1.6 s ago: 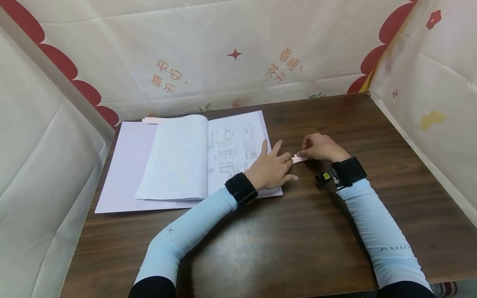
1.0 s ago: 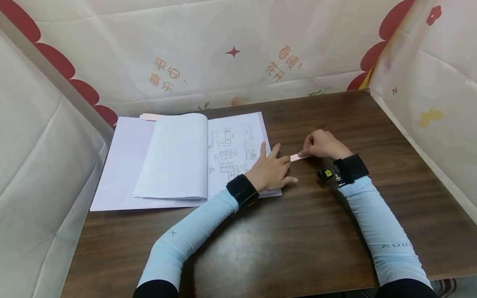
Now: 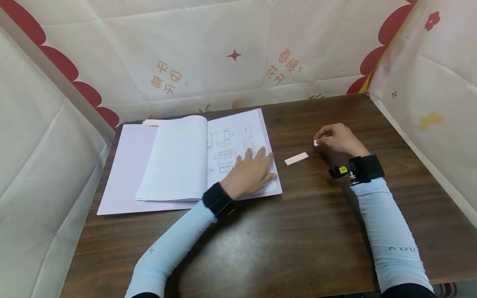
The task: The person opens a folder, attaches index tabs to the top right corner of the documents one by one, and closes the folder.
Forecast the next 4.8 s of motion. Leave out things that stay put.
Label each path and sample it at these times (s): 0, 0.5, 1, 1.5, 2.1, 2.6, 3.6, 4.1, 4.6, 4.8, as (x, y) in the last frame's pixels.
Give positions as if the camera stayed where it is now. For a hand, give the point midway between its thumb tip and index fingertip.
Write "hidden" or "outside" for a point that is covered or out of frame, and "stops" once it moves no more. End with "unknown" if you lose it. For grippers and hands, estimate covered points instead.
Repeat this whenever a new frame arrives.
pink index tab: (318, 142) (286, 136) (261, 119) (255, 120) (254, 120) (258, 120) (262, 118) stops
left hand: (282, 165) (257, 177) (255, 181) (253, 180) (253, 179) (253, 180) (254, 180) (253, 188) (247, 181) (243, 182)
right hand: (323, 140) (292, 135) (266, 117) (259, 117) (259, 117) (267, 117) (270, 165) (270, 174) (271, 159) (275, 165)

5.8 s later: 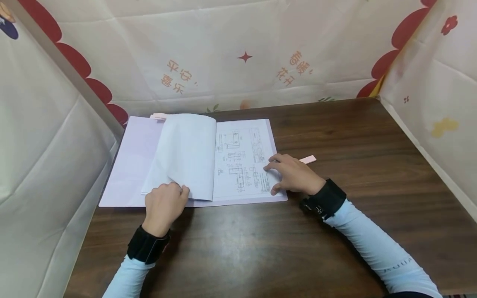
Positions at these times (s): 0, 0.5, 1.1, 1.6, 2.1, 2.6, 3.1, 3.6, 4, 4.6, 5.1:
pink index tab: (160, 116) (170, 119) (170, 119) hidden hidden hidden hidden hidden hidden hidden hidden
pink index tab: hidden hidden hidden (300, 162) (300, 162) (301, 163) (313, 157) (318, 148) (291, 137) (266, 122) (264, 121)
left hand: (187, 196) (184, 198) (274, 184) (284, 180) (297, 175) (300, 176) (300, 177) (299, 175) (276, 185) (273, 185) (272, 184)
right hand: (275, 182) (276, 182) (290, 161) (309, 161) (309, 161) (313, 159) (318, 158) (327, 146) (296, 136) (272, 119) (268, 116)

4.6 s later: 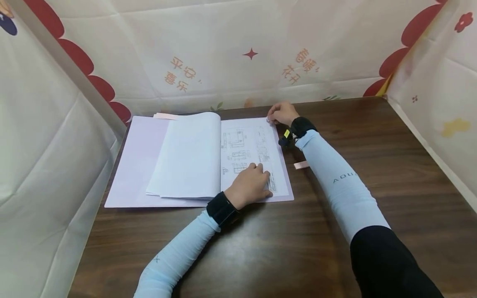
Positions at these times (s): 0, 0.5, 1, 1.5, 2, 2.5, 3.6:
right hand: (276, 117) (273, 115) (272, 118) (278, 119) (281, 115) (285, 125) unknown

